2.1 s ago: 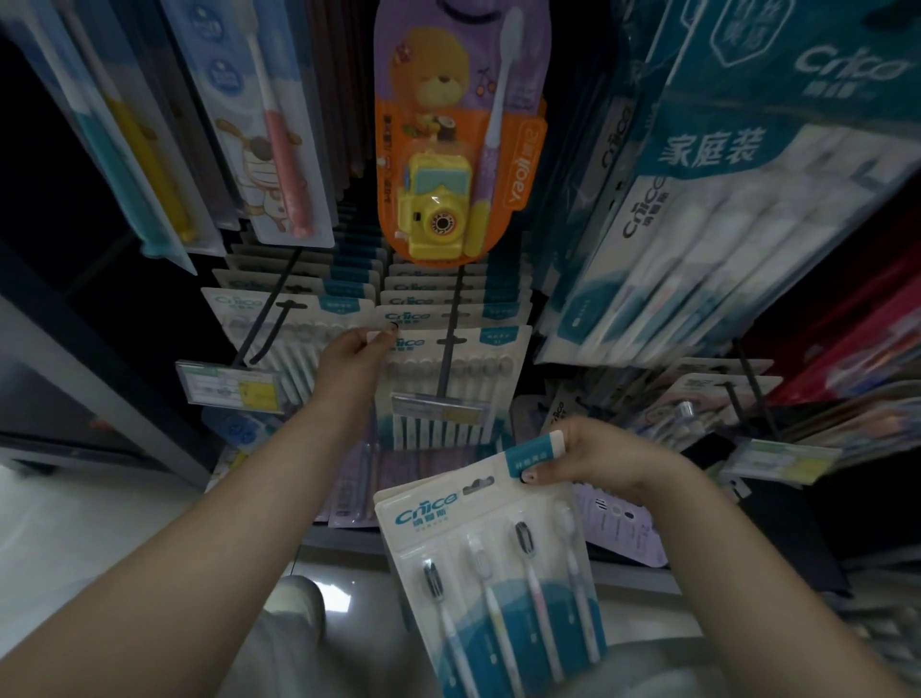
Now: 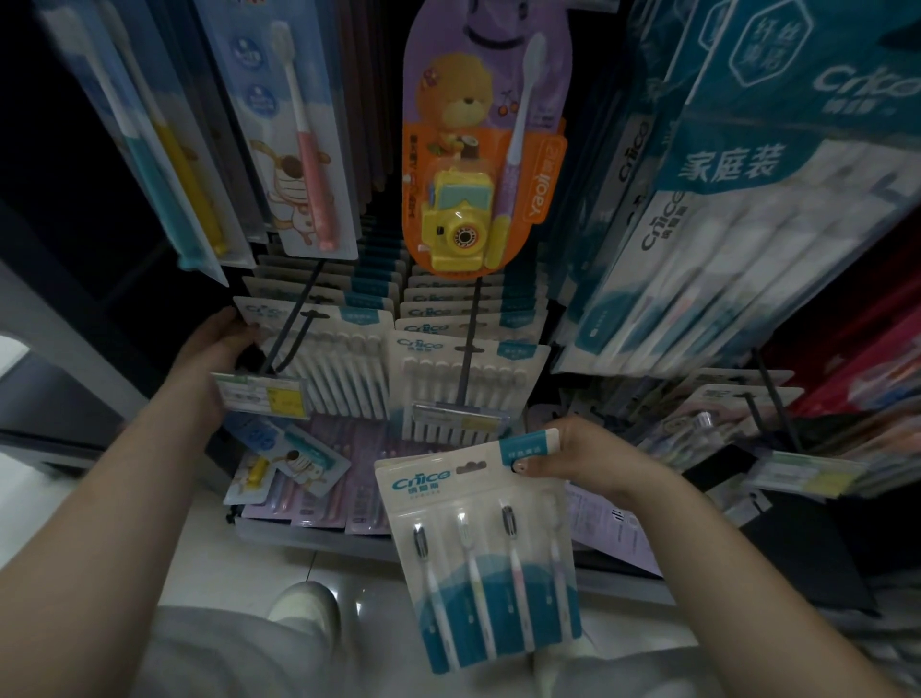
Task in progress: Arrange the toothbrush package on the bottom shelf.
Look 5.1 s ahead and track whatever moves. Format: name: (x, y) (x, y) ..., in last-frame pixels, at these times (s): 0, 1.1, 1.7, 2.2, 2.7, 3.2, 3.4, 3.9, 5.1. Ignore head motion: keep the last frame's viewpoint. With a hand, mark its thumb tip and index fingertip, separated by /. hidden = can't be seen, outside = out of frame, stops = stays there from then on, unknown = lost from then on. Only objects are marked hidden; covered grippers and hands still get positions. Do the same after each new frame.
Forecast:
white and teal four-toothbrush pack: (482, 554) (472, 554) (473, 557) (487, 581) (519, 575) (524, 578) (522, 577) (514, 575) (476, 542)
multipack of white toothbrushes: (324, 363) (311, 415) (304, 460) (357, 491) (418, 478) (453, 456) (452, 446) (459, 427) (460, 398)
left hand: (265, 324)/(269, 312) (241, 326)/(254, 352) (267, 340)/(265, 383) (318, 389)/(327, 395) (379, 385)/(390, 391) (397, 374)/(412, 377) (385, 363)/(400, 366) (404, 353)/(413, 358) (399, 422)/(407, 428)
right hand: (511, 470)/(506, 463) (501, 469)/(497, 459) (499, 471)/(494, 464) (502, 490)/(495, 478) (541, 485)/(534, 478) (546, 486)/(537, 479) (544, 485)/(538, 478) (539, 485)/(537, 478) (518, 453)/(505, 444)

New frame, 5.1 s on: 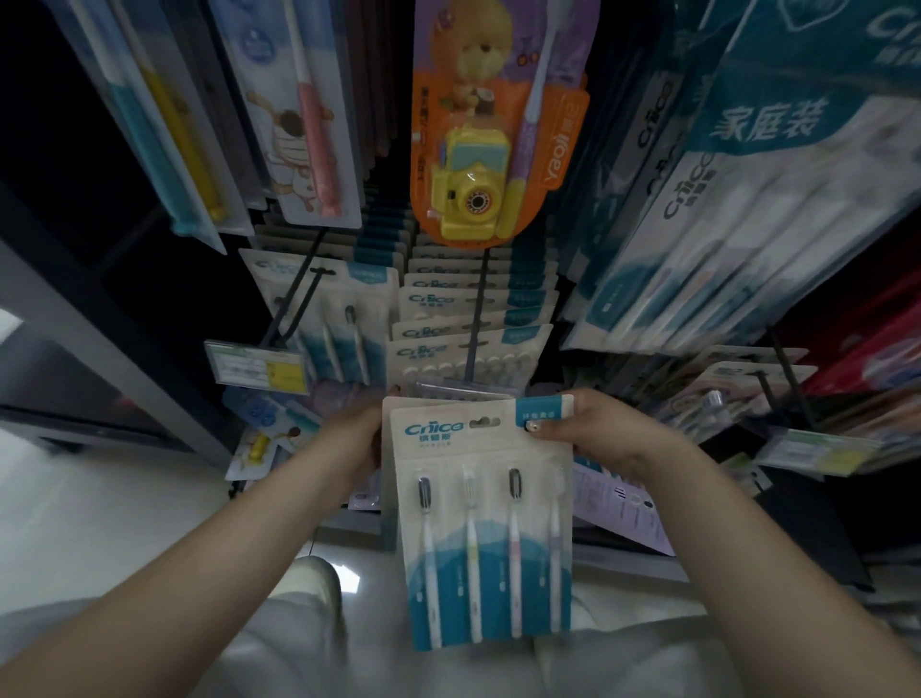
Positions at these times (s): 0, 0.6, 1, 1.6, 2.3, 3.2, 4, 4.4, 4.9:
white and teal four-toothbrush pack: (482, 518) (480, 539) (444, 510) (417, 508) (413, 504) (391, 507) (383, 466) (377, 449) (296, 426)
white and teal four-toothbrush pack: (453, 482) (442, 497) (406, 472) (302, 430) (269, 405) (288, 359) (291, 332) stops
left hand: (403, 398)/(411, 405) (401, 412)/(423, 415) (354, 392)/(373, 394) (246, 353)/(269, 357) (203, 307)/(227, 317) (245, 308)/(250, 311) (259, 370)/(274, 367) (329, 383)/(335, 373) (245, 359)/(263, 355)
right hand: (525, 430)/(512, 421) (518, 445)/(507, 435) (476, 425)/(464, 418) (461, 430)/(445, 420) (456, 428)/(439, 421) (437, 430)/(420, 421) (434, 402)/(425, 398) (428, 395)/(419, 384) (429, 396)/(415, 385)

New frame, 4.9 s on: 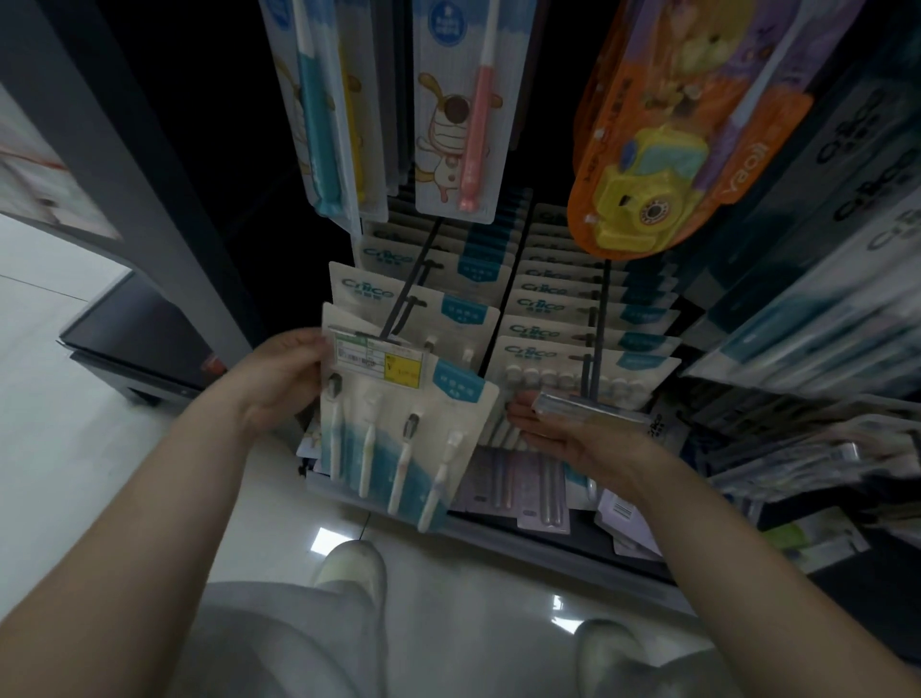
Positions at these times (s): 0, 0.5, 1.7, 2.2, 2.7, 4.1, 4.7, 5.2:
white and teal four-toothbrush pack: (396, 420) (404, 403) (399, 351) (406, 344) (403, 335) stops
multipack of white toothbrushes: (573, 386) (573, 386) (573, 386) (573, 386) (573, 386) (559, 381) (553, 378) (505, 373)
large teal family toothbrush pack: (849, 295) (849, 295) (849, 295) (849, 295) (849, 295) (849, 295) (849, 295) outside
left hand: (352, 345)/(373, 345) (351, 325)/(371, 333) (340, 299)/(342, 301) (365, 291)/(354, 304) (426, 366)/(405, 366) (516, 327)/(497, 324) (560, 315)/(528, 319) (894, 297)/(866, 191)
right hand: (528, 407)/(514, 393) (547, 409)/(520, 394) (563, 415)/(559, 422) (603, 495)/(613, 480) (652, 461)/(651, 451) (649, 361)/(658, 345) (759, 337)/(749, 338) outside

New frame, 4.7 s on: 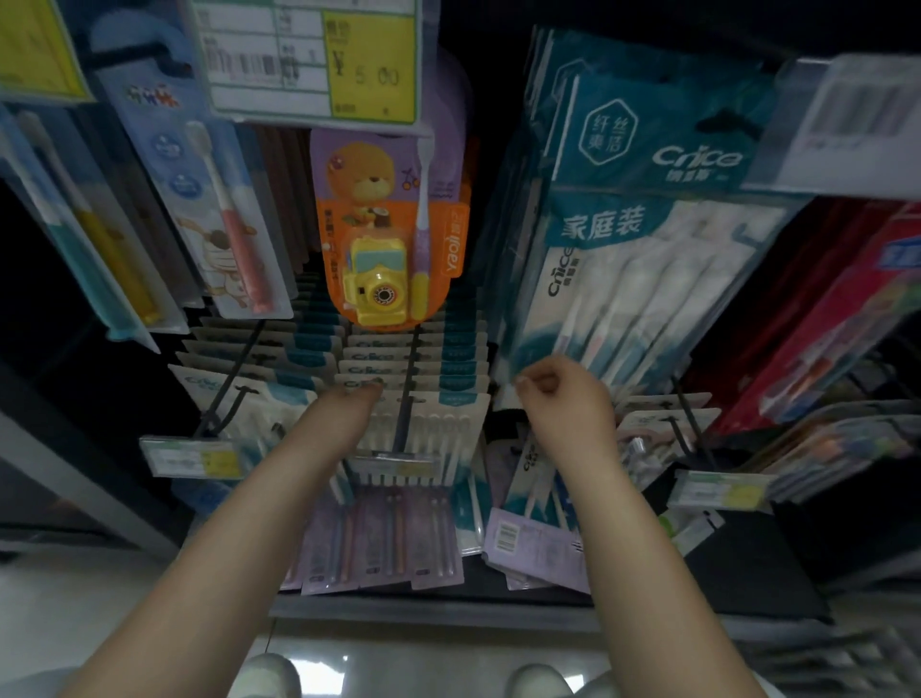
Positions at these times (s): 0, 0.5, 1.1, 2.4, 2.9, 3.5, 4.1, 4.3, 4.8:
multipack of white toothbrushes: (410, 435) (387, 438) stops
large teal family toothbrush pack: (648, 237) (630, 240) (618, 219) (716, 235) stops
left hand: (379, 380)/(363, 388) (556, 330)/(525, 259) (563, 306)/(540, 234) (639, 402)/(631, 374) (639, 392)/(645, 351) (621, 396)/(613, 336) (603, 408)/(615, 341) (596, 411)/(617, 342) (582, 394)/(578, 388)
right hand: (521, 370)/(520, 371) (651, 313)/(759, 286) (621, 292)/(717, 254) (707, 421)/(701, 392) (696, 405)/(693, 383) (686, 405)/(686, 378) (683, 399)/(691, 402) (684, 392)/(690, 394) (678, 392)/(686, 396)

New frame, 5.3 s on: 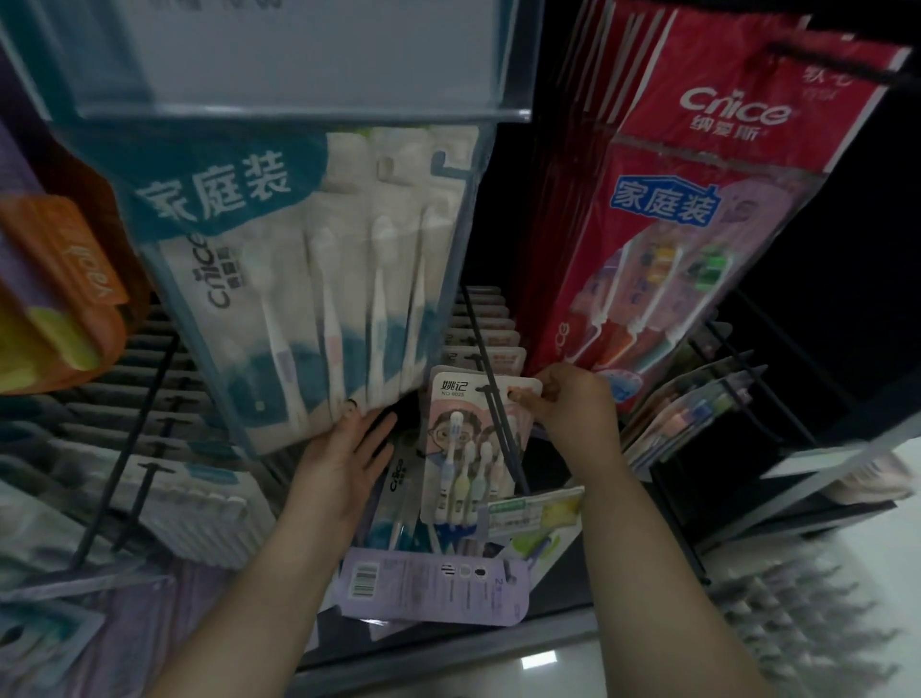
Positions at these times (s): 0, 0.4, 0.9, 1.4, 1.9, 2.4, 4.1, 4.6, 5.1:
multipack of white toothbrushes: (166, 507) (166, 507) (166, 507) (166, 507) (166, 507) (161, 519) (206, 497) stops
large teal family toothbrush pack: (309, 209) (348, 209) (356, 233) stops
left hand: (365, 391)/(372, 383) (379, 433)/(378, 402) (455, 435)/(439, 396) (454, 433)/(448, 399) (295, 535)/(298, 483) (102, 574)/(41, 494) outside outside outside
right hand: (514, 388)/(524, 388) (515, 386)/(528, 382) (516, 417)/(514, 398) (519, 428)/(518, 415) (488, 522)/(490, 530) (225, 505)/(276, 422) outside outside outside

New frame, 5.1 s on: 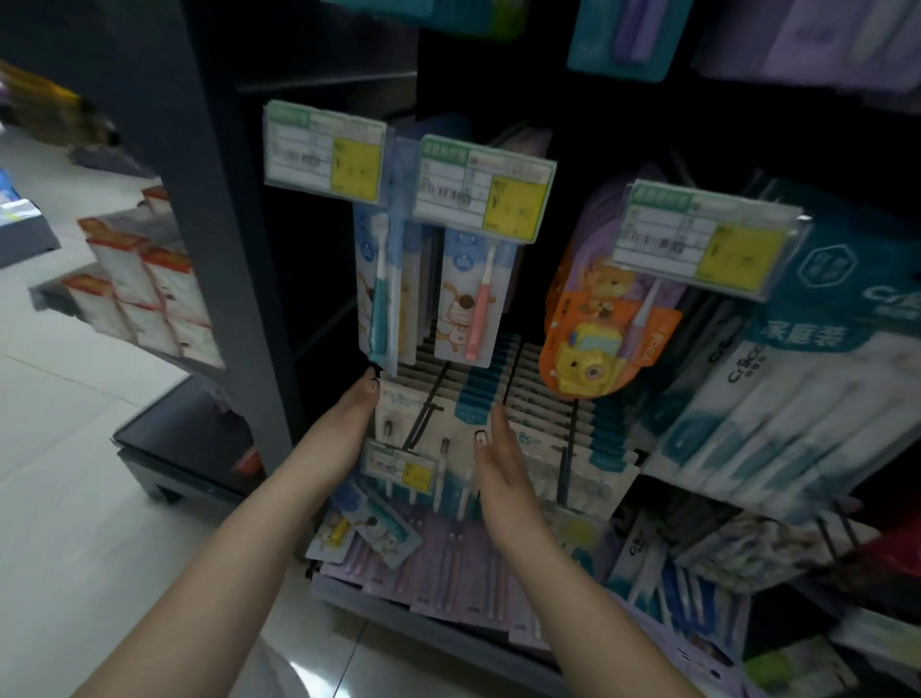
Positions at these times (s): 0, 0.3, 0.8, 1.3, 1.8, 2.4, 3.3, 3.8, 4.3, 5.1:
large teal family toothbrush pack: (799, 374) (799, 374) (822, 388) (798, 389) (823, 381) (832, 378) stops
left hand: (357, 367)/(354, 374) (428, 338)/(420, 352) (756, 348)/(734, 301) (826, 333)/(781, 276) (865, 393)/(787, 343) outside outside outside outside outside
right hand: (475, 432)/(496, 399) (517, 386)/(536, 349) outside (854, 405)/(920, 333) outside outside outside outside outside outside

